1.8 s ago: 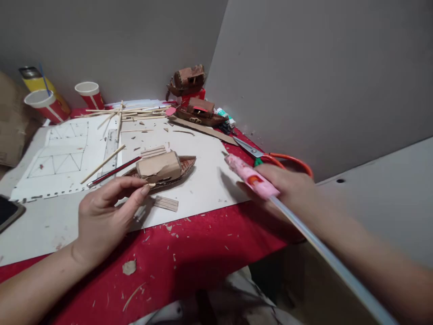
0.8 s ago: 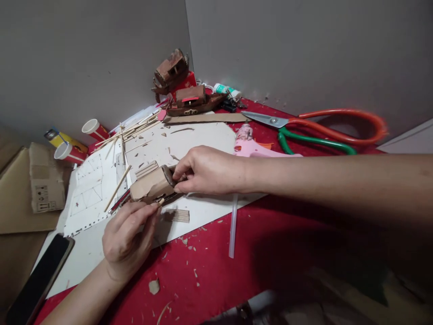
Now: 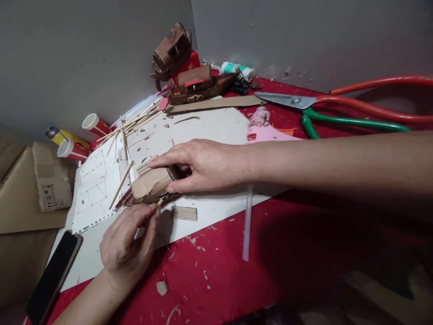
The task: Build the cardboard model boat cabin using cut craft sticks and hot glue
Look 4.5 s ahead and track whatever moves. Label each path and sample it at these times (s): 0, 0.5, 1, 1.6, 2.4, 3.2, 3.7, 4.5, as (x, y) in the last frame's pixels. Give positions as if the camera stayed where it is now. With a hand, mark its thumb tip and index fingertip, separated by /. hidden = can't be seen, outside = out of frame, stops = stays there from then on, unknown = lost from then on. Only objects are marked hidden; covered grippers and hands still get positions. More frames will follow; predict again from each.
small ribbed cardboard strip: (185, 213) (185, 213) (185, 213) (185, 213) (185, 213) (185, 213) (185, 213) (193, 231)
left hand: (153, 214)/(156, 209) (158, 206)/(158, 204) (158, 203)/(160, 203) (156, 205)/(160, 199) (156, 205)/(156, 200) (134, 211)/(129, 200) (120, 215)/(115, 205) (177, 246)/(183, 240)
right hand: (171, 188)/(146, 168) (171, 188)/(147, 168) (171, 187)/(147, 169) (172, 187)/(147, 168) (170, 187)/(147, 167) (169, 190)/(146, 168) (191, 222)/(199, 215) (200, 242)/(195, 236)

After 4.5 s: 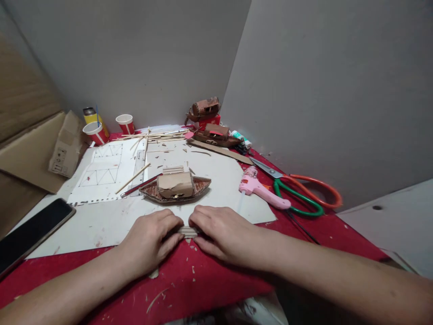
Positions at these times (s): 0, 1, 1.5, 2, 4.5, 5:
pink hot glue gun: (256, 187) (284, 174) (262, 213) (224, 211) hidden (251, 184)
small ribbed cardboard strip: (188, 232) (194, 245) (194, 246) (193, 247) (193, 247) (184, 217)
left hand: (180, 235)/(184, 233) (183, 244)/(192, 240) (181, 247)/(188, 246) (176, 248)/(187, 247) (177, 247)/(185, 248) (173, 214)/(172, 205)
right hand: (198, 238)/(194, 233) (292, 180)/(286, 167) (233, 222)/(214, 206) (203, 221)/(192, 211) unknown

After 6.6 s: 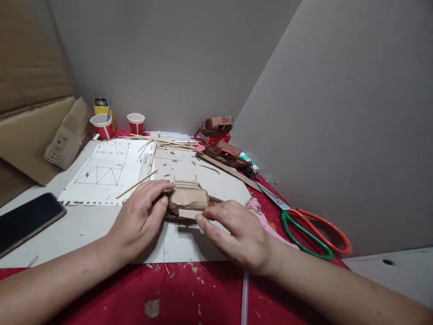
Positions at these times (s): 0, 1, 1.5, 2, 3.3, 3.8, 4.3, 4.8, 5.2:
cardboard model boat with tan cabin: (188, 202) (190, 200) (191, 199) (191, 198) (192, 198) (198, 198) (194, 194) (197, 191) (196, 191)
small ribbed cardboard strip: (189, 215) (193, 212) (192, 211) (193, 210) (194, 210) (202, 211) (198, 208) (204, 205) (205, 205)
left hand: (166, 197)/(174, 187) (181, 210)/(181, 189) (182, 213)/(180, 188) (181, 214)/(182, 189) (179, 214)/(181, 189) (171, 209)/(182, 189) (181, 229)/(206, 222) (191, 221)/(209, 212) (190, 218)/(206, 210)
right hand: (206, 225)/(197, 224) (207, 225)/(198, 222) (206, 224)/(198, 221) (206, 222)/(198, 220) (213, 225)/(202, 220) (243, 219)/(236, 216) (214, 196)/(208, 194) (217, 209)/(201, 184) (211, 206)/(199, 185)

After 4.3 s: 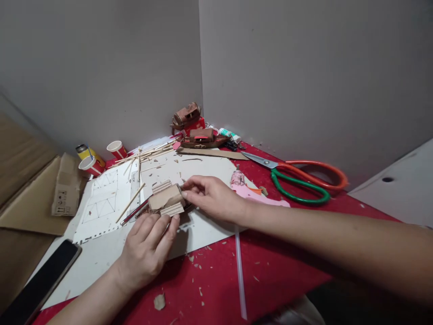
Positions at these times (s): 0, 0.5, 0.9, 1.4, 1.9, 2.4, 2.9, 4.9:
cardboard model boat with tan cabin: (166, 200) (167, 196) (168, 196) (168, 196) (168, 195) (168, 195) (168, 195) (168, 212)
left hand: (166, 233)/(181, 220) (171, 223)/(181, 210) (168, 221)/(180, 209) (168, 224)/(180, 211) (167, 223)/(180, 209) (167, 222)/(181, 208) (169, 221)/(181, 205) (168, 237)/(170, 225)
right hand: (185, 194)/(181, 194) (192, 203)/(169, 189) (188, 203)/(170, 190) stops

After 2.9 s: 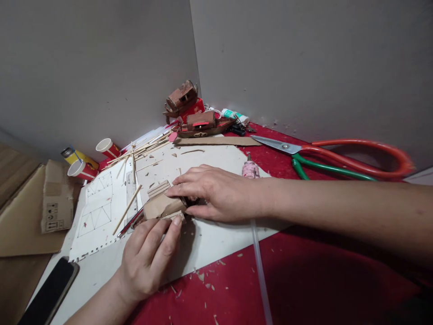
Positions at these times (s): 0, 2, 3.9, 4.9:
cardboard model boat with tan cabin: (164, 206) (164, 232) (161, 224) (161, 211)
small ribbed cardboard strip: (173, 217) (172, 237) (169, 234) (171, 225)
left hand: (169, 235)/(180, 221) (167, 261)/(168, 249) (149, 242)/(143, 230) (169, 243)/(178, 237)

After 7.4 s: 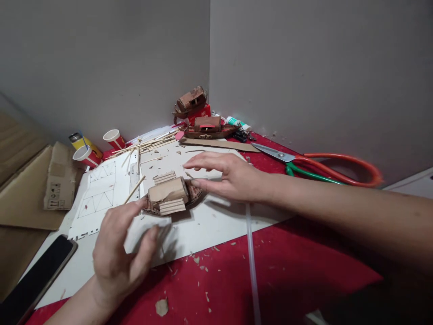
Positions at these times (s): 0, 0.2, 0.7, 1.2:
cardboard model boat with tan cabin: (169, 194) (169, 194) (166, 194) (151, 203)
small ribbed cardboard strip: (173, 207) (173, 207) (163, 202) (134, 206)
left hand: (150, 227)/(144, 202) (119, 211)/(115, 199) (127, 220)/(130, 212) (127, 206)/(150, 194)
right hand: (193, 183)/(181, 171) (197, 182)/(190, 175) (185, 188)/(187, 188) (176, 207)/(179, 216)

